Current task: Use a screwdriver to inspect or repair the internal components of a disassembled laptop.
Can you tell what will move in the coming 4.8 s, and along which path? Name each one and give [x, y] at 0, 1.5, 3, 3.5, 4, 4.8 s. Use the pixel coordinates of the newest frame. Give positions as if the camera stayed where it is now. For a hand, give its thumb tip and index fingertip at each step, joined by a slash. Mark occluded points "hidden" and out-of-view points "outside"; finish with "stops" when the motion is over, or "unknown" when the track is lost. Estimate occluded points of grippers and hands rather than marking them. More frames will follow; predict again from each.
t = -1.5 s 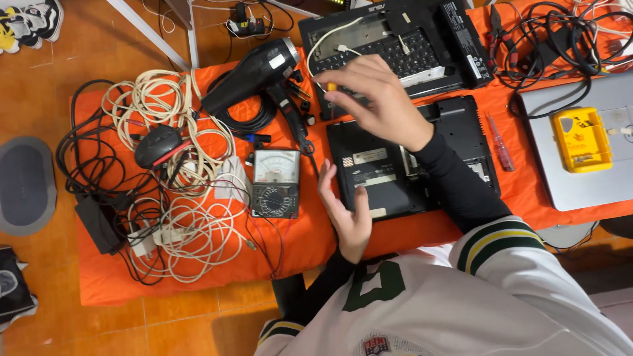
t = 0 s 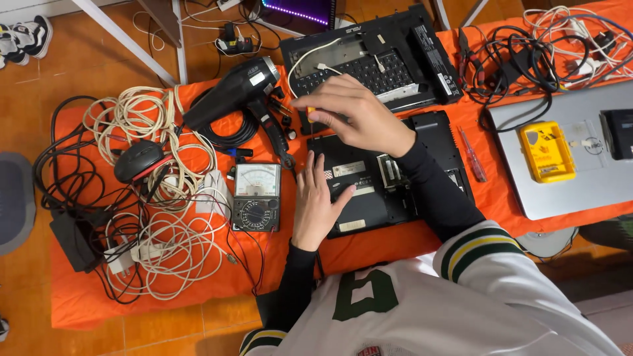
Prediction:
yellow and red precision screwdriver: [312, 114] [326, 104] [330, 105] [325, 105] [327, 108] [311, 105]
right hand: [309, 118]/[296, 102] [324, 111]/[311, 94] [333, 103]/[316, 88] [322, 101]/[306, 85] [321, 108]/[307, 95] [310, 102]/[294, 83]

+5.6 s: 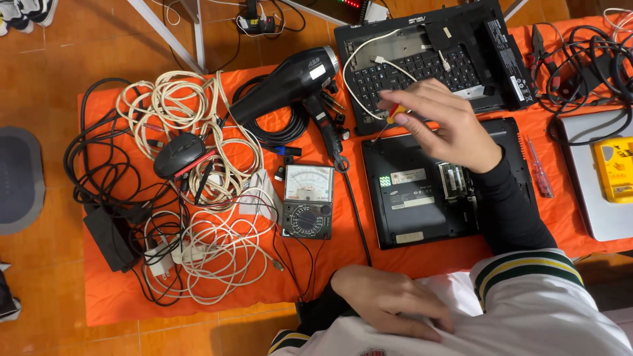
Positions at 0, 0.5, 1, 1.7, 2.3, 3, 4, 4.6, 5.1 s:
yellow and red precision screwdriver: [394, 116] [388, 116] [375, 121] [373, 121] [370, 118] [385, 119] [380, 110] [388, 106] [395, 111]
left hand: [428, 336]/[444, 328] [413, 351]/[427, 347] outside outside outside [380, 194]/[371, 184] [367, 192]/[358, 176] stops
right hand: [397, 118]/[385, 90] [389, 124]/[375, 96] [376, 127]/[358, 104] [372, 126]/[355, 97] [370, 123]/[352, 95] [380, 130]/[368, 107] [378, 105]/[363, 86] [388, 106]/[382, 89] [396, 101]/[382, 84]

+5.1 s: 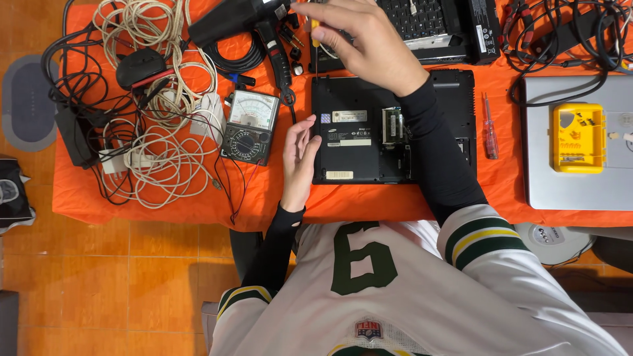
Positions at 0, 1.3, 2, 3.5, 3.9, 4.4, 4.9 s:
left hand: [318, 140]/[312, 123] [318, 139]/[313, 122] [318, 140]/[314, 124] [319, 140]/[315, 125] [319, 141]/[315, 126] [320, 140]/[315, 126] [328, 146]/[323, 131]
right hand: [317, 29]/[299, 6] [313, 45]/[298, 23] [311, 51]/[297, 27] [317, 39]/[304, 18] [317, 43]/[303, 23] [315, 45]/[299, 25] [315, 57]/[296, 25]

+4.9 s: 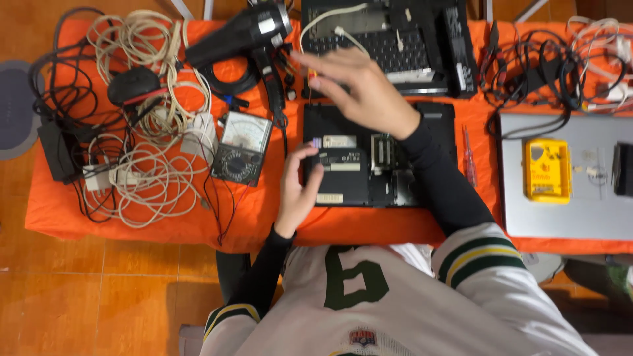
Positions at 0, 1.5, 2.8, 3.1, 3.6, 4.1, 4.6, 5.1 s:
yellow and red precision screwdriver: [313, 79] [322, 83] hidden [325, 76] [321, 79] [319, 78] [321, 80] [324, 82]
left hand: [319, 167]/[314, 152] [328, 147]/[311, 117] [317, 137]/[303, 114] stops
right hand: [310, 85]/[293, 55] [323, 86]/[306, 68] [331, 83]/[310, 55] [330, 78]/[307, 61] [323, 83]/[303, 65] [320, 83]/[302, 61] [321, 86]/[305, 63] [326, 92]/[306, 69]

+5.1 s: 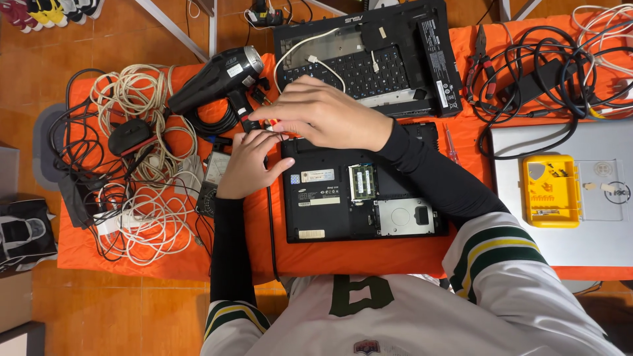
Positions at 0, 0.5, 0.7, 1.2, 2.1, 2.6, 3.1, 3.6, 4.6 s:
right hand: [278, 132]/[251, 115] [274, 133]/[253, 111] [274, 131]/[250, 111] [276, 130]/[246, 110] [275, 124]/[245, 108] [274, 129]/[245, 113] [271, 128]/[246, 109] [271, 126]/[242, 102] [265, 130]/[248, 111]

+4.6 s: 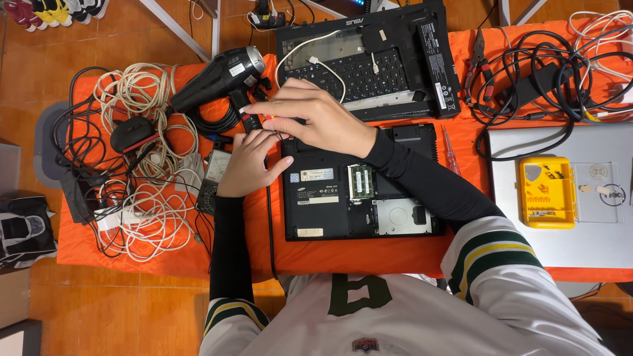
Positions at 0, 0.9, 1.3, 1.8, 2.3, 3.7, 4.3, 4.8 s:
left hand: [292, 160]/[286, 137] [292, 161]/[285, 137] [293, 161]/[285, 137] [296, 169]/[286, 144] [299, 166]/[291, 143] [322, 138]/[319, 120] [327, 142]/[321, 122] [328, 145]/[321, 124]
right hand: [267, 127]/[250, 109] [270, 125]/[250, 110] [270, 129]/[252, 104] [276, 132]/[260, 114] [275, 140]/[259, 116] unknown

